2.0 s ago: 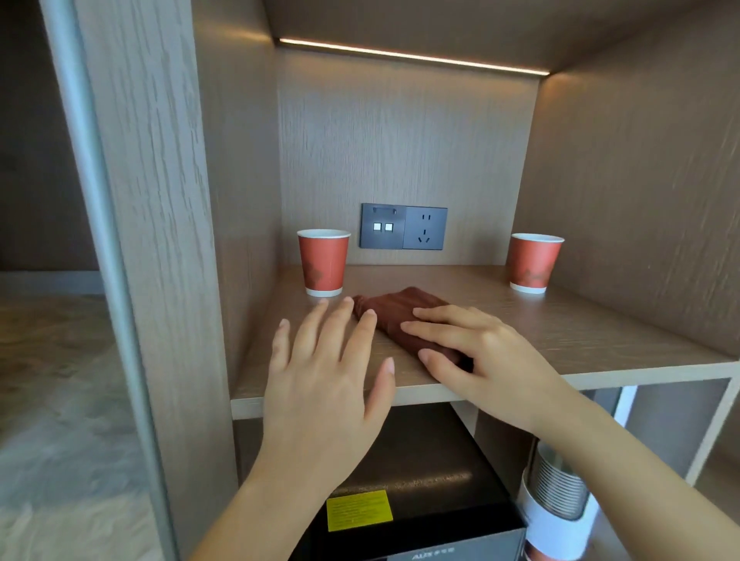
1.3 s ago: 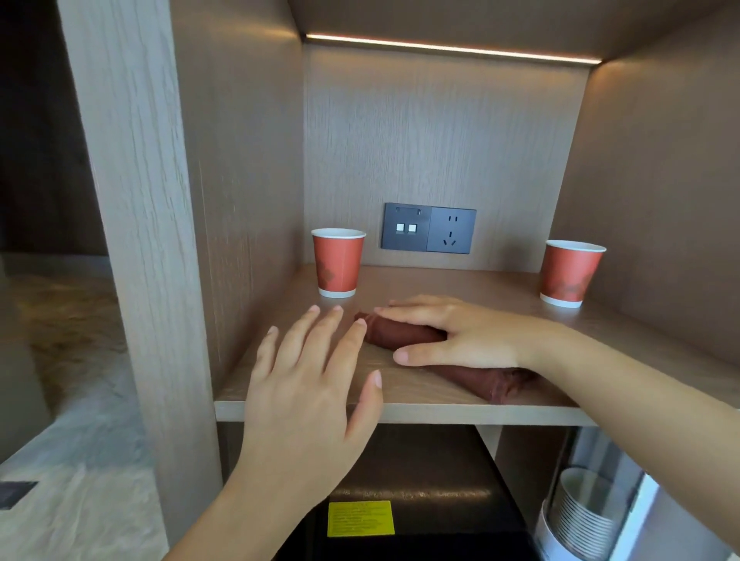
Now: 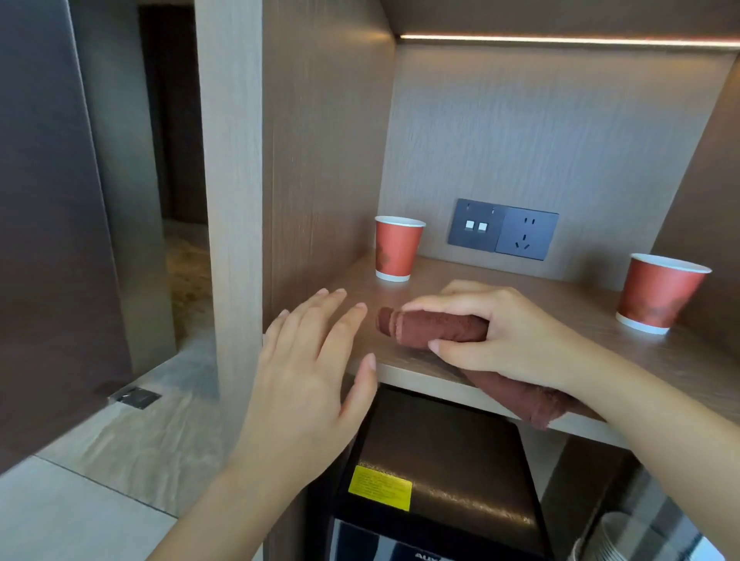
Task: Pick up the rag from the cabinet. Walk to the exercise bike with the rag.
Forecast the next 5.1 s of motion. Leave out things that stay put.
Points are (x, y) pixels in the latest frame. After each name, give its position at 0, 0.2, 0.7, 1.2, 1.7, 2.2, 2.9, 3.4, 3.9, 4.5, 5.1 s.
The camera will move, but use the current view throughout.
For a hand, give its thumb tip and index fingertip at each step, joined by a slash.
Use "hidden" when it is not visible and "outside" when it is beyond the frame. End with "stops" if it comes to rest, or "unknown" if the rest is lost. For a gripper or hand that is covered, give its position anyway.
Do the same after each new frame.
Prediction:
dark reddish-brown rag: (474, 353) (438, 363) outside hidden hidden hidden hidden hidden hidden hidden hidden
left hand: (365, 353)/(357, 312) (322, 377)/(316, 330) outside unknown
right hand: (425, 342)/(394, 307) (393, 346)/(364, 300) outside unknown

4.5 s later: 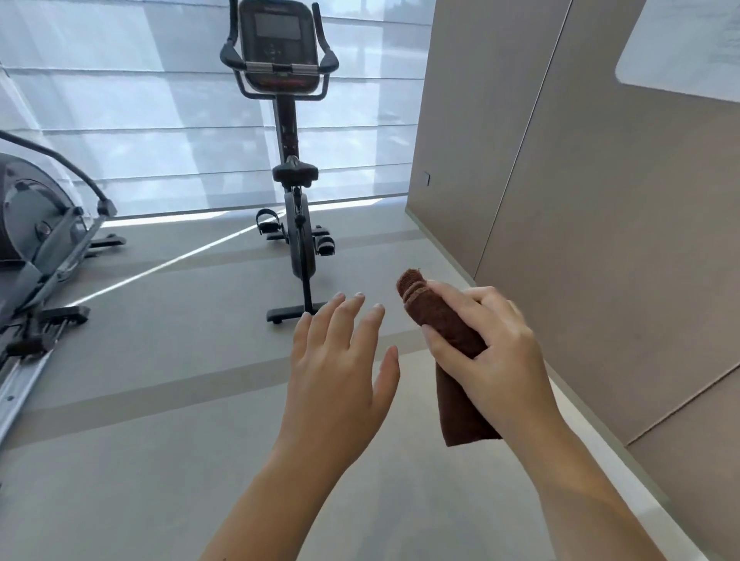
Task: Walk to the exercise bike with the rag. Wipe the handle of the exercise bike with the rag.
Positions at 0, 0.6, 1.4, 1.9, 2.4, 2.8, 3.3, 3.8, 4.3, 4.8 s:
dark reddish-brown rag: (453, 353) (463, 176) (423, 121) (415, 101) (405, 79) (378, 73) (339, 53) (335, 58) stops
left hand: (389, 345)/(375, 311) (434, 174)/(426, 164) (401, 128)/(397, 120) (398, 104)/(394, 101) (390, 81)/(386, 77) (362, 67)/(357, 64) (327, 63)/(319, 61) (328, 65)/(318, 64) (330, 60)/(319, 63) (326, 66)/(319, 65)
right hand: (424, 329)/(427, 283) (453, 162)/(456, 146) (416, 116)/(416, 104) (409, 98)/(410, 87) (399, 76)/(398, 66) (372, 71)/(370, 61) (333, 50)/(330, 40) (328, 55)/(324, 52) (330, 55)/(326, 52) (325, 52)/(321, 48)

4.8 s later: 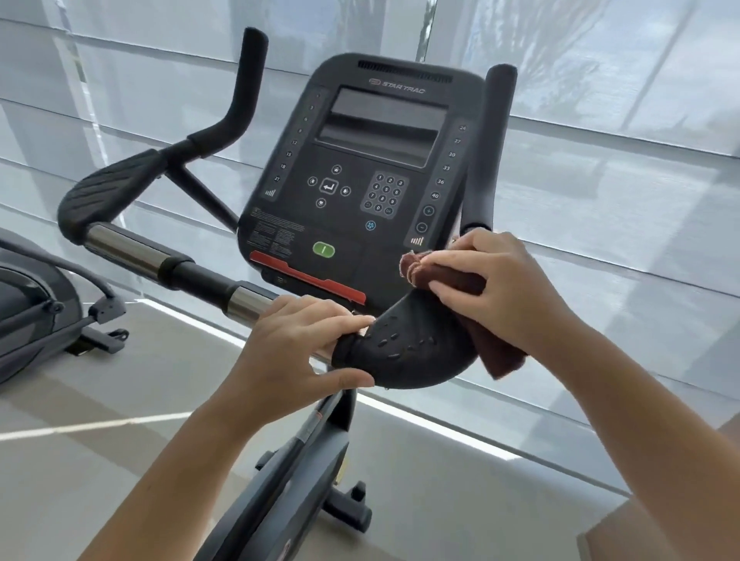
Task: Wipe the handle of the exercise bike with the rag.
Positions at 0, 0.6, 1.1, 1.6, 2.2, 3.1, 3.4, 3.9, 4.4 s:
dark reddish-brown rag: (465, 301) (418, 367) (403, 395) (408, 368) (402, 351) (430, 351) (389, 352) (440, 346) (450, 334)
left hand: (383, 371)/(369, 326) (371, 375)/(361, 331) (372, 377)/(351, 336) (364, 372)/(352, 334) (362, 370)/(351, 333) (361, 371)/(349, 334) (358, 370)/(350, 332) (351, 361)/(346, 330) (353, 362)/(348, 334)
right hand: (429, 281)/(416, 259) (391, 332)/(392, 304) (377, 360)/(387, 329) (400, 329)/(410, 300) (353, 359)/(405, 263) (410, 392)/(405, 307) (352, 398)/(365, 283) (421, 390)/(398, 300) (413, 299)/(407, 257)

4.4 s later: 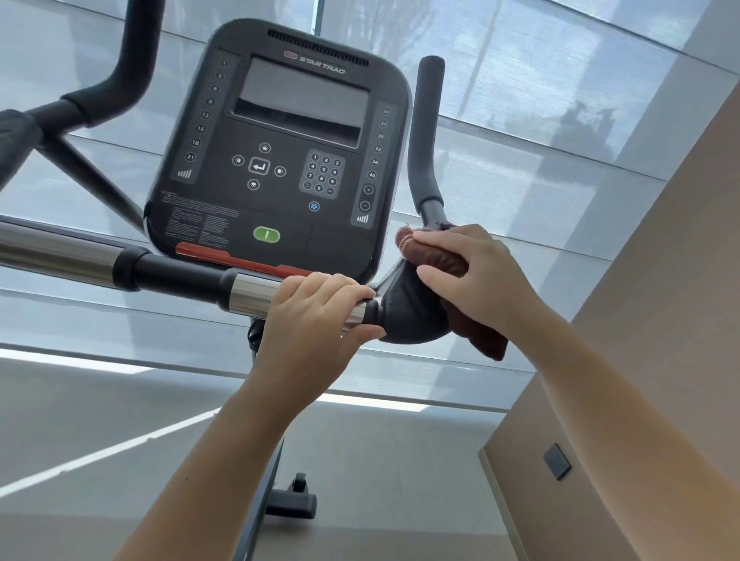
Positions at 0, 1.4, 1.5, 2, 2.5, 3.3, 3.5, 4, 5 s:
dark reddish-brown rag: (457, 287) (483, 307) (477, 257) (498, 255) (449, 153) (446, 129) (456, 205) (453, 191) (444, 161)
left hand: (380, 327)/(360, 305) (412, 330)/(361, 311) (418, 327)/(363, 310) (440, 282)/(434, 240) (438, 203)/(432, 165) (437, 195)/(433, 176) (437, 196)/(433, 178) (421, 202)/(430, 187) (426, 204)/(429, 190)
right hand: (420, 263)/(407, 227) (462, 298)/(431, 264) (460, 249)/(442, 212) (482, 247)/(461, 210) (440, 138)/(446, 109) (435, 116)/(443, 85) (438, 195)/(439, 166) (433, 183)/(426, 157) (417, 151)/(408, 134)

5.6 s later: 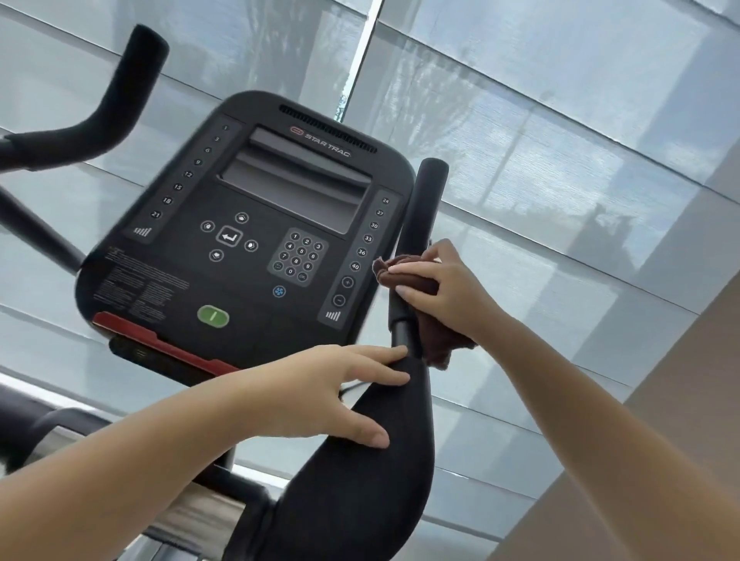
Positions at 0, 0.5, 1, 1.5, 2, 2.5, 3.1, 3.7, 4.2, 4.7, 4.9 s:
dark reddish-brown rag: (430, 304) (430, 225) (426, 234) (435, 317) (455, 381) (460, 482) outside (128, 515) (81, 525) (74, 507) (129, 549)
left hand: (390, 438)/(421, 371) (393, 437)/(421, 370) (396, 431)/(422, 365) (392, 435)/(414, 371) (366, 488)/(393, 403) (359, 511)/(366, 426) outside/(322, 484) (8, 468)/(43, 396) (13, 460)/(46, 398) (11, 455)/(48, 397) (17, 451)/(53, 396)
right hand: (398, 291)/(385, 267) (415, 218)/(413, 189) (401, 213)/(403, 189) (392, 290)/(376, 274) (410, 336)/(397, 317) (408, 426)/(392, 382) (382, 507)/(359, 438) (85, 427)/(165, 364) outside/(90, 372) outside/(44, 369) outside/(80, 410)

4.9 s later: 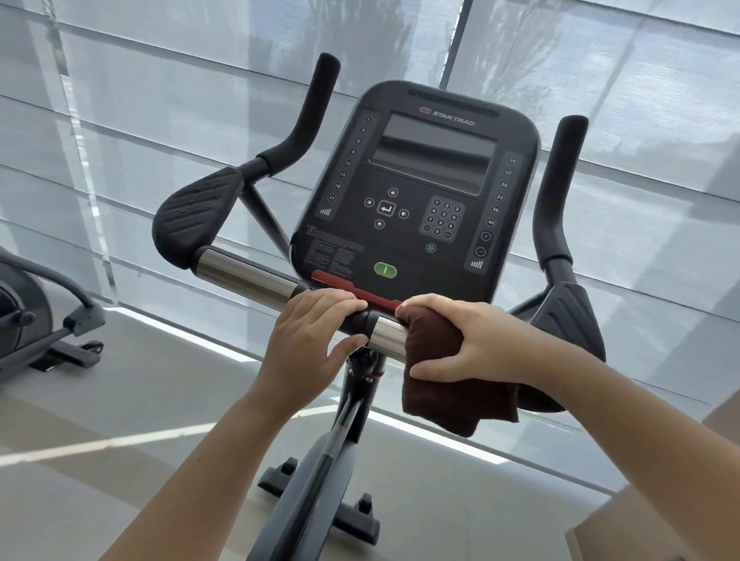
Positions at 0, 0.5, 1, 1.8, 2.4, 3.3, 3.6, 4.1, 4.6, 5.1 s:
dark reddish-brown rag: (446, 370) (455, 377) (414, 357) (342, 331) (275, 302) (239, 287) (219, 280) (245, 293) (344, 337) (375, 347)
left hand: (363, 329)/(358, 306) (364, 329)/(359, 306) (357, 332)/(356, 301) (267, 301)/(276, 266) (201, 293)/(203, 247) (176, 269)/(193, 242) (173, 268)/(189, 238) (195, 278)/(196, 245) (316, 324)/(317, 290) (312, 319)/(316, 297)
right hand: (408, 369)/(394, 306) (422, 383)/(418, 313) (392, 356)/(413, 306) (309, 330)/(312, 264) (240, 311)/(226, 243) (231, 293)/(229, 244) (205, 286)/(213, 235) (237, 305)/(243, 250) (318, 336)/(329, 272) (344, 358)/(346, 285)

